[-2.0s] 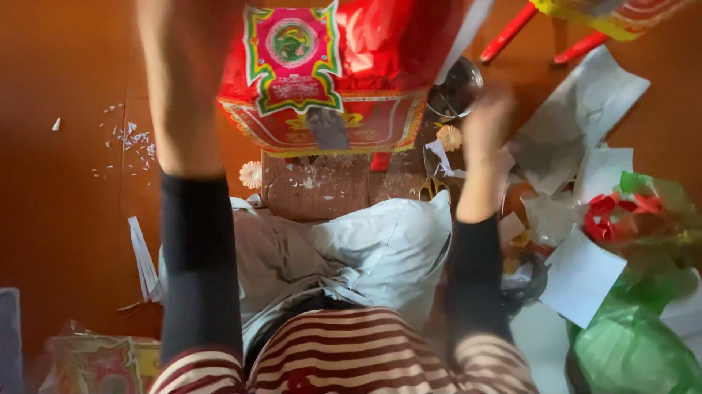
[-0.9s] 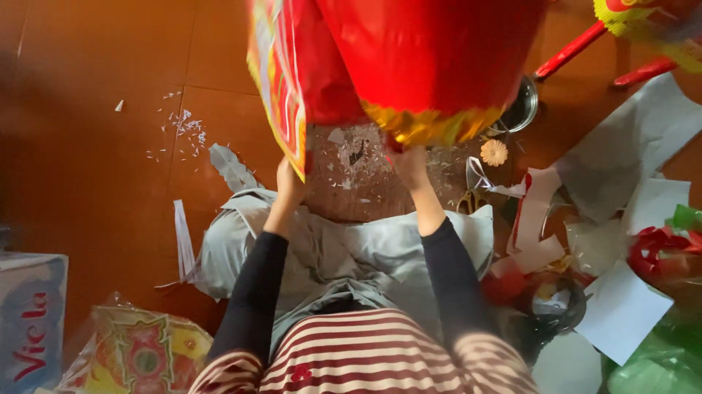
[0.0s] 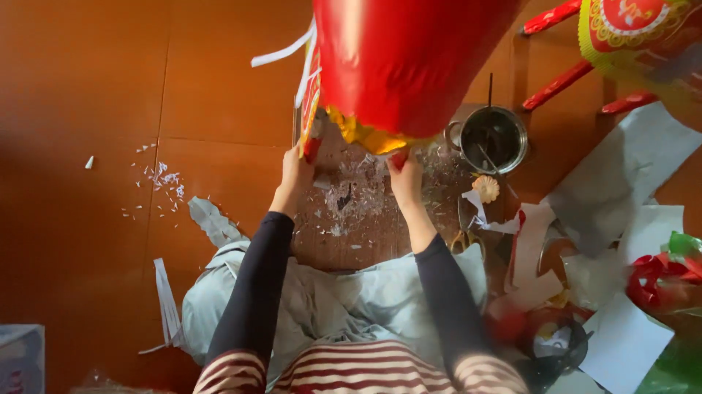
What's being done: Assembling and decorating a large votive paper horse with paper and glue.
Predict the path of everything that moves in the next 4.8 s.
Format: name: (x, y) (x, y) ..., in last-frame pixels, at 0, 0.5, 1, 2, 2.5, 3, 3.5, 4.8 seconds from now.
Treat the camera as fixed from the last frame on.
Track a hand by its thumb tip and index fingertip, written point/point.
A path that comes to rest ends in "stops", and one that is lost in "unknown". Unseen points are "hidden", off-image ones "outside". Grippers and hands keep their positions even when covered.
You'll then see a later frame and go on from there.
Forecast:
large red paper horse: (395, 60) (375, 68) (377, 70) (385, 51) (397, 56) (400, 82) stops
scalloped decorative paper panel with white back: (575, 384) (575, 384) (575, 384) (575, 384) (575, 384) (575, 384) (575, 384) outside
left hand: (313, 150)/(311, 140) (320, 178)/(299, 139) (328, 188)/(315, 169) (319, 139)/(315, 129) (318, 159)/(317, 146) (319, 195)/(306, 172) (358, 177)/(357, 157) (391, 259)/(392, 255)
right hand: (388, 159)/(396, 151) (388, 176)/(405, 162) (399, 173)/(405, 162) (400, 153)/(403, 156) (395, 163)/(409, 146) (414, 173)/(423, 158) (476, 162)/(478, 156) (592, 375)/(592, 376)

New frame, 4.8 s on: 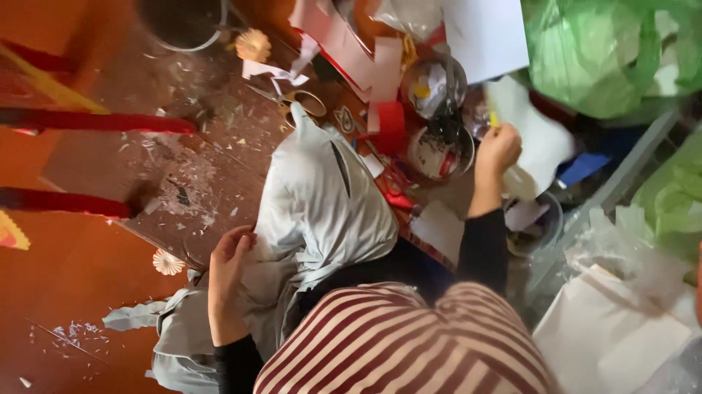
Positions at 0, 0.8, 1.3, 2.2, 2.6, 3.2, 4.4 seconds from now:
scalloped decorative paper panel with white back: (534, 137) (202, 216) (205, 218) (211, 233) (209, 240) (214, 231) (208, 229)
wooden glue applicator stick: (13, 249) (13, 249) (116, 114) (125, 156) (168, 137) (162, 148) (145, 154)
left hand: (246, 236)/(249, 226) (211, 233)/(208, 223) (207, 241)/(194, 227) (218, 231)/(210, 226) stops
right hand: (491, 127)/(492, 127) (211, 150)/(211, 145) (245, 57)/(240, 46) (256, 75)/(256, 69) (277, 66)/(270, 70) (270, 65)/(269, 68) (268, 75)/(266, 78)

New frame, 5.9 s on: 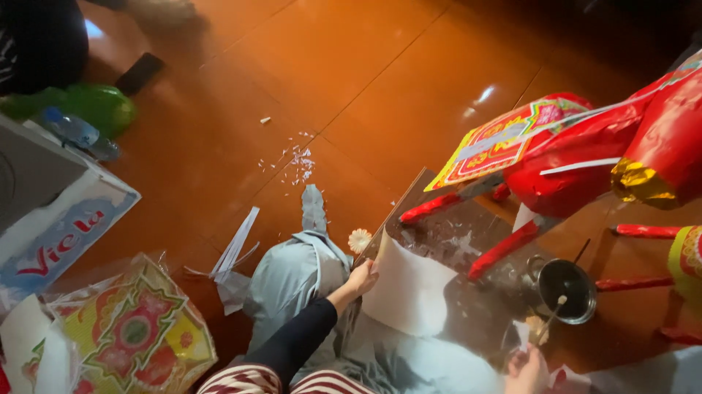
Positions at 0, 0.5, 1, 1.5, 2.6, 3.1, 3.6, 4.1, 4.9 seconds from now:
scalloped decorative paper panel with white back: (406, 287) (409, 279) (416, 276) (418, 281) (418, 280) (414, 280) (415, 280) (422, 282) (415, 281)
wooden glue applicator stick: (547, 325) (532, 333) (474, 317) (479, 294) (393, 266) (384, 290) (487, 306) (494, 314) (575, 302)
left hand: (378, 273)/(377, 266) (373, 263)/(375, 242) (374, 267)/(380, 242) (375, 270)/(383, 245) (378, 259)/(383, 248) (375, 243)/(386, 250) (384, 247)/(386, 251) (388, 271)/(391, 256) (385, 263)/(380, 247)
right hand: (535, 346)/(529, 343) (523, 345)/(519, 341) (493, 336)/(489, 330) (482, 315)/(479, 312) (402, 291)/(403, 283) (395, 320)/(397, 307) (501, 346)/(501, 339) (519, 338)/(513, 333) (573, 330)/(576, 324)

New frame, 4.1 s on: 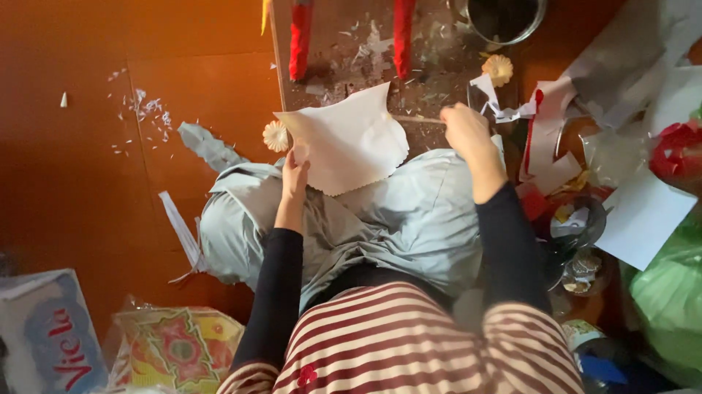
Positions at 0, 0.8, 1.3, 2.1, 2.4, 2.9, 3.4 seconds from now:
scalloped decorative paper panel with white back: (346, 140) (338, 146) (343, 144) (337, 157) (334, 147) (305, 158) (297, 190)
wooden glue applicator stick: (417, 119) (485, 34) hidden hidden hidden hidden hidden
left hand: (309, 160)/(301, 142) (300, 156)/(285, 144) (305, 160)/(290, 146) (327, 166)/(315, 140) (335, 172)/(319, 143) (275, 136)/(271, 127) (202, 141)/(187, 138)
right hand: (450, 123)/(443, 121) (497, 66)/(497, 56) (485, 80)/(520, 66) (316, 120)/(322, 113) (318, 113)/(320, 110) (292, 157)/(292, 157) (313, 178)/(311, 175)

